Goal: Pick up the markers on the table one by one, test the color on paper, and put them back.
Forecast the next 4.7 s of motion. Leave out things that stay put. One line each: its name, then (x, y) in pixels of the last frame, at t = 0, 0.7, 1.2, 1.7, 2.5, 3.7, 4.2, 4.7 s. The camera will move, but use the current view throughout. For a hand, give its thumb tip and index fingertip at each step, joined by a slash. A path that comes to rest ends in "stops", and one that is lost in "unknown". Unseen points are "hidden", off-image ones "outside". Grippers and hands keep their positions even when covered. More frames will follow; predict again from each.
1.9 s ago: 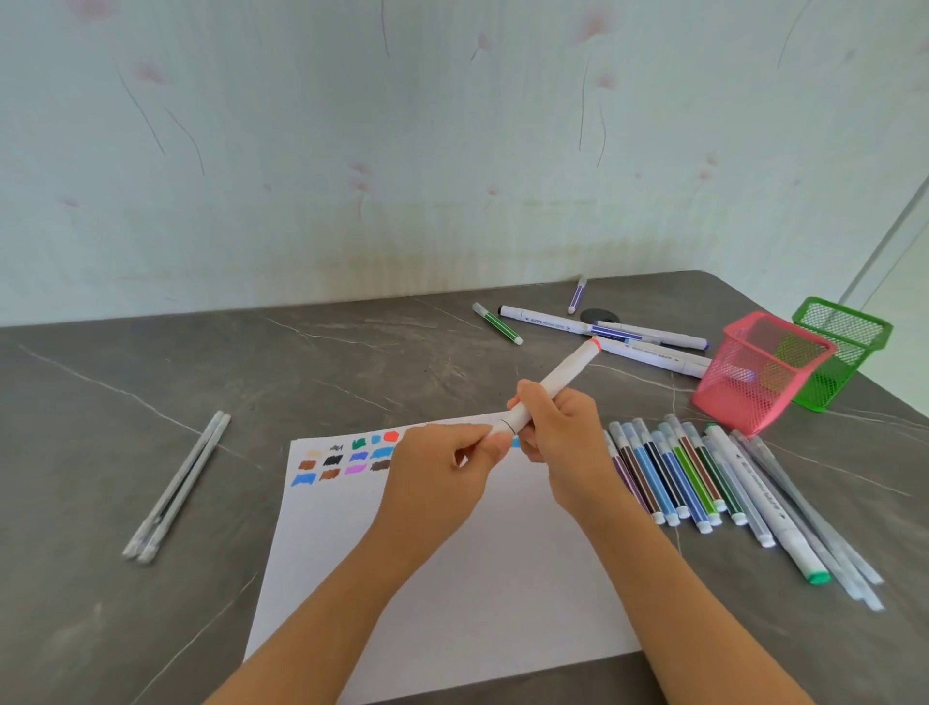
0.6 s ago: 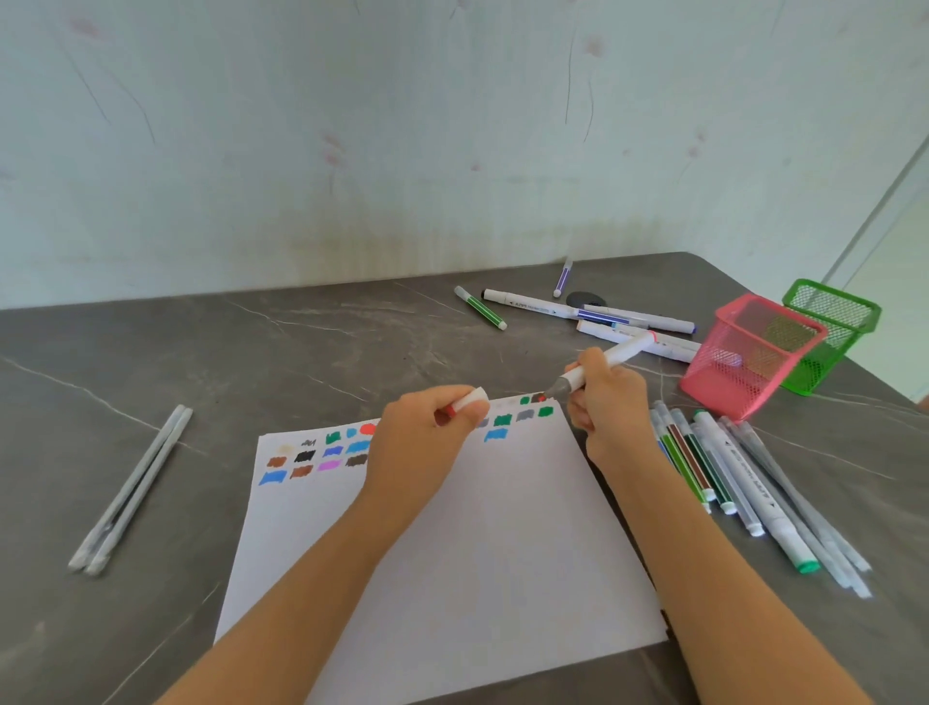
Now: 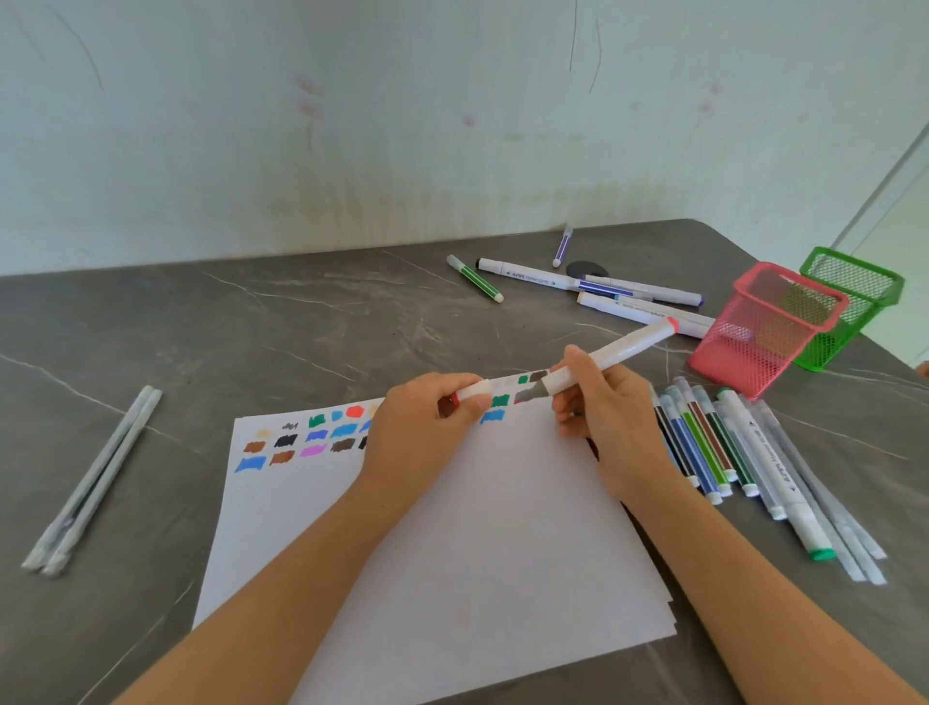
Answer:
white marker with red ends: (602, 358) (603, 369) (609, 369) (609, 369) (620, 366) (634, 356) (591, 368) (583, 374)
left hand: (480, 388)/(479, 375) (482, 390)/(486, 373) (485, 394)/(487, 376) (486, 393)/(485, 375) (486, 392)/(486, 374) (491, 392)/(494, 366) (502, 395)/(506, 365) (509, 395)/(501, 382)
right hand: (569, 349)/(549, 373) (547, 373)/(545, 381) (553, 372)/(551, 380) (555, 371)/(554, 379) (562, 367)/(561, 375) (577, 349)/(568, 355) (548, 364)/(530, 368) (539, 369)/(517, 384)

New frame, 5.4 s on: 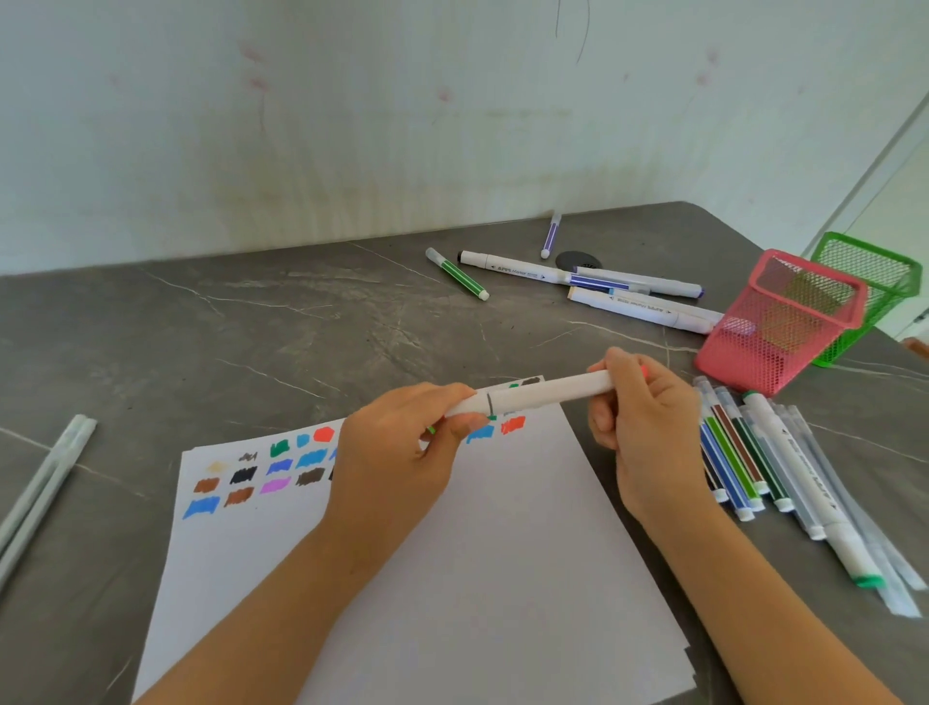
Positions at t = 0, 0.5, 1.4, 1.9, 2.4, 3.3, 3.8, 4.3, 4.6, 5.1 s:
white marker with red ends: (540, 394) (541, 402) (684, 491) (909, 491) (870, 477) (855, 479) (849, 442) stops
white marker with peach ends: (634, 310) (634, 310) (634, 310) (634, 310) (634, 310) (634, 310) (634, 310) (634, 310) (628, 304) (614, 327)
left hand: (483, 408)/(472, 389) (480, 418)/(466, 396) (557, 423)/(534, 375) (638, 448)/(615, 372) (637, 451)/(606, 373) (637, 451)/(604, 376) (634, 445)/(604, 372) (554, 361)/(535, 303) (554, 338)/(532, 283) (552, 334)/(531, 277)
right hand: (610, 350)/(584, 375) (611, 360)/(586, 385) (609, 465)/(599, 427) (841, 484)/(820, 452) (799, 485)/(789, 453) (781, 488)/(794, 470) (741, 453)/(740, 438) (619, 351)/(618, 330) (619, 323)/(608, 286) (599, 317)/(579, 283)

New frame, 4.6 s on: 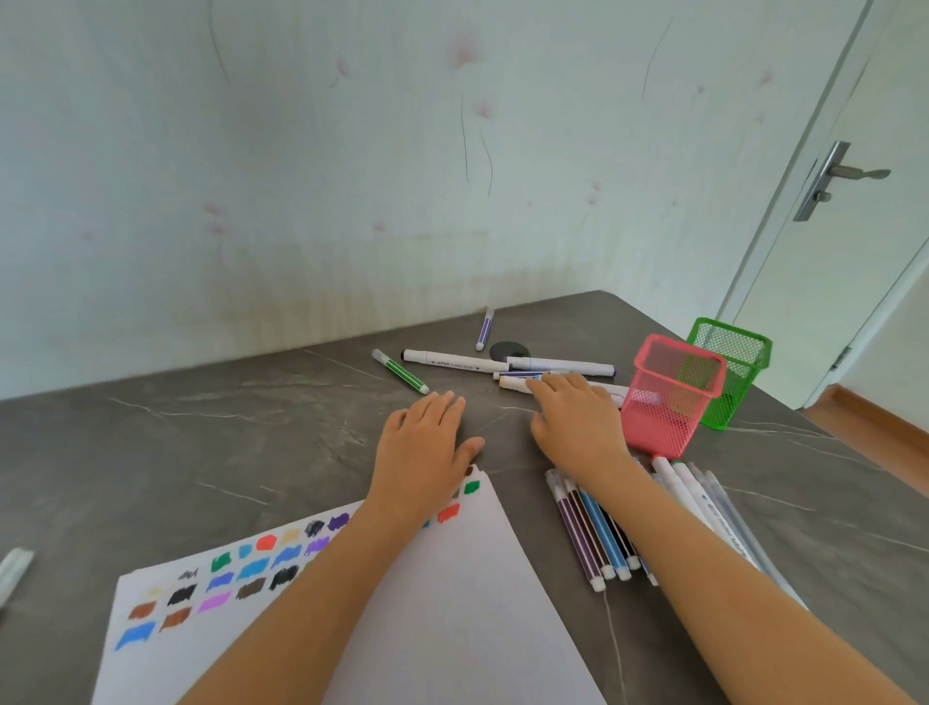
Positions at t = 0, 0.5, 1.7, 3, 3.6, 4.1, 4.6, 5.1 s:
white marker with peach ends: (549, 388) (540, 409) (481, 478) (561, 457) (554, 448) (555, 454) stops
left hand: (482, 426)/(462, 378) (480, 423)/(460, 373) (418, 531)/(410, 528) (427, 492)/(427, 480) stops
right hand: (541, 406)/(530, 374) (525, 402)/(505, 373) (453, 469)/(444, 502) (497, 446)/(494, 462) (488, 481)/(488, 474) (489, 475)/(490, 478) stops

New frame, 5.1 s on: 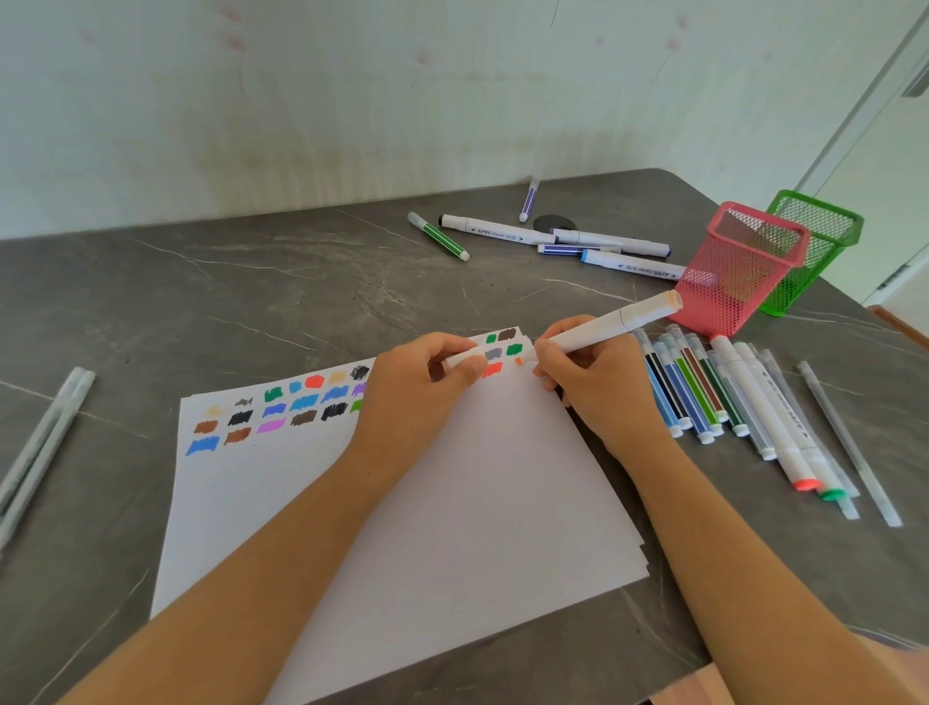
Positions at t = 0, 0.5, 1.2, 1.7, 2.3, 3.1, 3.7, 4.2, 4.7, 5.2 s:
white marker with peach ends: (607, 326) (610, 325) (616, 326) (620, 326) (620, 324) (618, 312) (575, 321) (562, 336) (563, 341) (481, 308)
left hand: (476, 347)/(472, 336) (477, 349)/(476, 339) (476, 347)/(478, 342) (476, 347)/(476, 340) (475, 347)/(474, 337) (481, 346)/(473, 328) (483, 349)/(476, 329) (498, 363)/(491, 338) (503, 360)/(487, 338) (424, 337)/(415, 316)
right hand: (539, 341)/(539, 339) (540, 341)/(541, 339) (547, 339)/(545, 338) (550, 341)/(548, 341) (549, 342)/(548, 342) (552, 316)/(549, 313) (551, 311)/(534, 317) (533, 325)/(528, 342) (528, 321)/(539, 354) (510, 328)/(502, 323)

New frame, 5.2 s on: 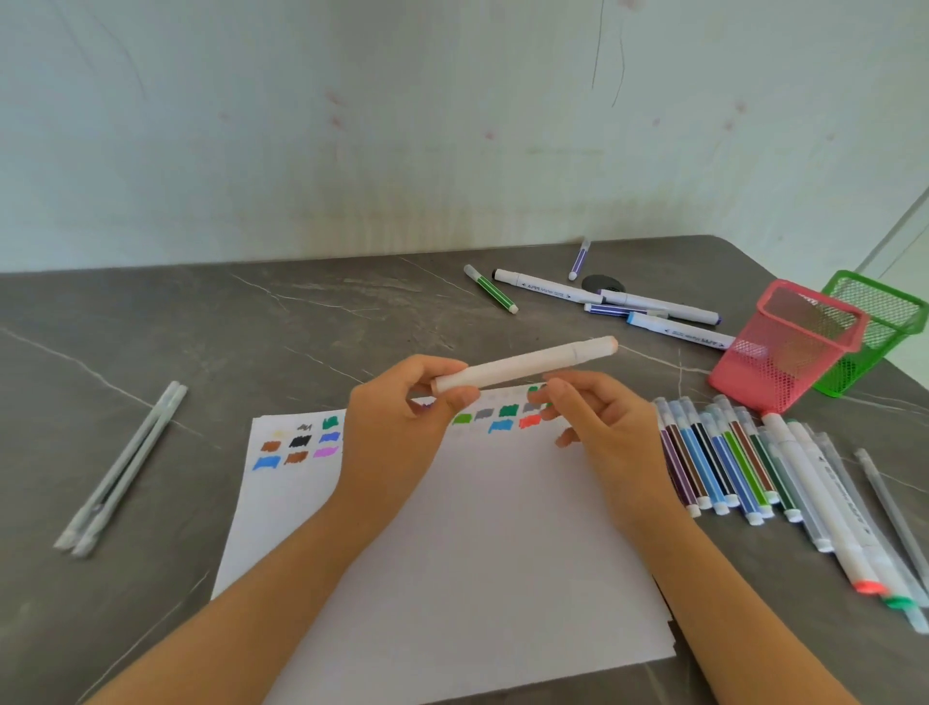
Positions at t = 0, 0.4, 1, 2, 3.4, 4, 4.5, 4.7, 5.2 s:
white marker with peach ends: (524, 365) (263, 408) (176, 455) (166, 458) stops
small green striped marker: (491, 289) (491, 289) (491, 289) (491, 289) (504, 343) (547, 381) (609, 373) (612, 378) (605, 387)
left hand: (469, 387)/(463, 366) (206, 452)/(198, 438) (161, 508)/(130, 490) (519, 351)/(505, 310) (469, 347)/(466, 329) (495, 402)/(492, 416) (537, 404)/(531, 400) (509, 412)/(506, 402) (505, 415)/(501, 405)
right hand: (550, 386)/(543, 380) (498, 449)/(485, 419) (449, 482)/(438, 443) (548, 352)/(556, 309) (549, 340)/(554, 315) (552, 364)/(533, 380) (607, 355)/(579, 374) (580, 376)/(577, 382) (574, 384)/(573, 394)

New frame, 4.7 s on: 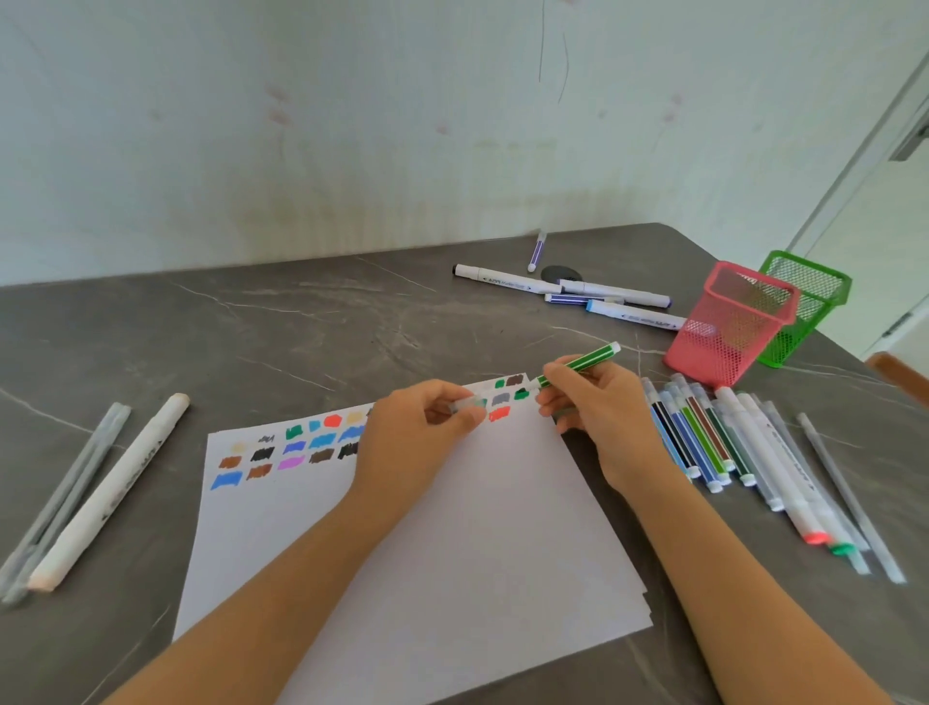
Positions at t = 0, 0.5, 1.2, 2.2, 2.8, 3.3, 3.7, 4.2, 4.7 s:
small green striped marker: (578, 365) (571, 374) (575, 374) (581, 373) (583, 372) (560, 369) (539, 380) (521, 397) (513, 409)
right hand: (547, 365)/(545, 372) (542, 373)/(542, 383) (545, 372)/(544, 383) (553, 369)/(551, 383) (558, 367)/(555, 381) (533, 365)/(526, 370) (520, 384)/(515, 382) (526, 390)/(508, 386) (514, 407)/(496, 398)

